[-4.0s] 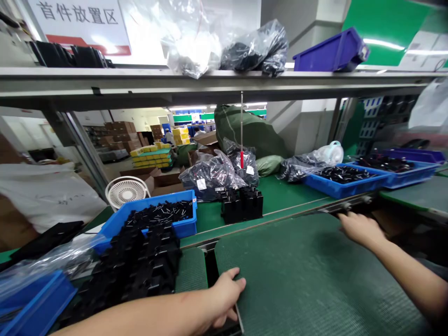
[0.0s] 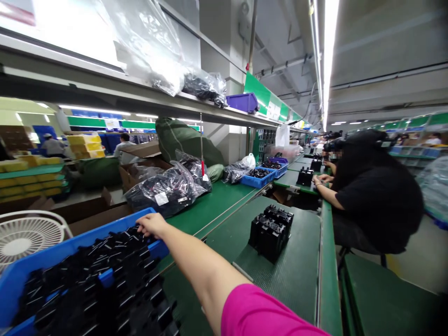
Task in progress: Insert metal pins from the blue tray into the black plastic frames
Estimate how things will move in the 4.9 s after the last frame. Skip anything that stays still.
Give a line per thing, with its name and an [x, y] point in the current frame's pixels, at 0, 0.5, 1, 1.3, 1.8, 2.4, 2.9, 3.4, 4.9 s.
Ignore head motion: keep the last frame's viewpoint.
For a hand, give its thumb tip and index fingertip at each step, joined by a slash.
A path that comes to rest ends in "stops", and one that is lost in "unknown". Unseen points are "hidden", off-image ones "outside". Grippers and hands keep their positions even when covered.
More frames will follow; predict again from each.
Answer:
bunch of short black pins: hidden [179, 276] outside outside outside outside outside outside outside
right hand: [135, 222]/[136, 227] [173, 268]/[182, 272] [203, 332]/[211, 335] outside outside outside outside outside outside/[196, 335]

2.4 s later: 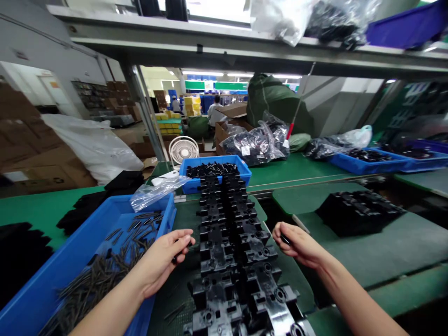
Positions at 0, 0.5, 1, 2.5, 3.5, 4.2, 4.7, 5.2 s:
bunch of short black pins: [178, 256] hidden hidden hidden hidden [183, 234] [184, 225] hidden
bunch of short black pins: [283, 238] [272, 237] [270, 226] [270, 219] [263, 210] hidden hidden hidden
left hand: [192, 236]/[195, 233] [178, 296]/[184, 294] [184, 279]/[192, 283] [201, 232]/[208, 233] [224, 272]/[218, 263] [190, 227]/[193, 218] [184, 216]/[187, 214] unknown
right hand: [280, 225]/[278, 237] [271, 232]/[269, 241] [264, 223]/[271, 227] [272, 217]/[272, 215] [265, 208]/[262, 203] [199, 235]/[205, 230] [228, 169]/[231, 171] [224, 176]/[224, 175]

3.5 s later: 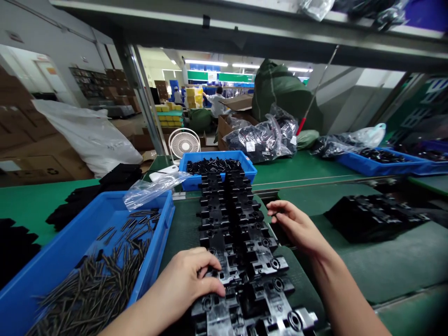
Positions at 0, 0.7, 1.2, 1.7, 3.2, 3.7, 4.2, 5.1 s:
bunch of short black pins: hidden [180, 241] [183, 230] hidden [186, 214] hidden hidden [241, 188]
left hand: [228, 290]/[220, 277] [189, 233]/[192, 222] [182, 220]/[186, 217] unknown
right hand: [276, 213]/[271, 207] [199, 243]/[206, 236] [232, 166]/[234, 168] [227, 173]/[227, 172] [254, 212]/[257, 212] [258, 192]/[260, 196] [251, 194]/[250, 194] [250, 182]/[248, 180]

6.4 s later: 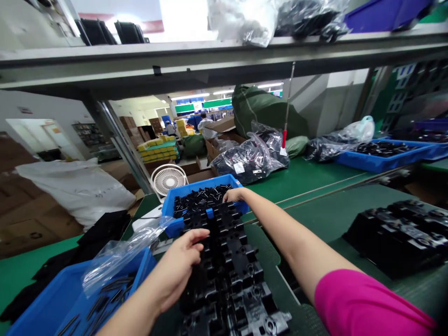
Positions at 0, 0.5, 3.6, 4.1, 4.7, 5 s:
left hand: [202, 256]/[210, 234] [177, 251]/[179, 243] [191, 202]/[188, 203] [176, 197]/[178, 196] [192, 229]/[189, 241] [192, 228]/[187, 240]
right hand: [221, 202]/[222, 201] [222, 189]/[224, 190] [222, 201]/[223, 200] [219, 191]/[222, 193] [225, 206]/[228, 209] [225, 214]/[226, 216]

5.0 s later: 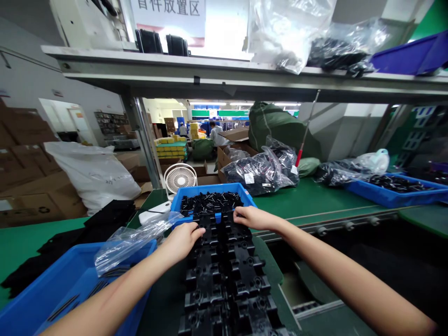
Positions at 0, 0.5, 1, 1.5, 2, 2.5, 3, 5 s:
left hand: [204, 228]/[197, 239] [196, 217]/[194, 215] [202, 219]/[202, 223] [204, 213]/[200, 215] unknown
right hand: [235, 220]/[236, 222] [239, 206]/[236, 208] [234, 210]/[233, 211] [238, 200]/[232, 201] [230, 209]/[238, 209] [231, 212]/[237, 211] [236, 203]/[242, 208] unknown

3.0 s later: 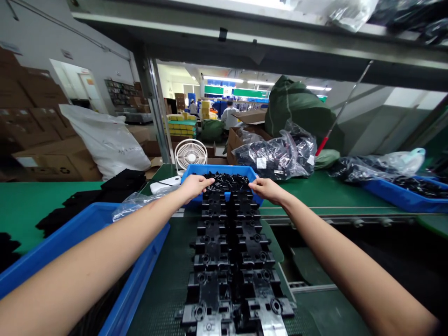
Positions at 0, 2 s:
left hand: [213, 179]/[207, 187] outside

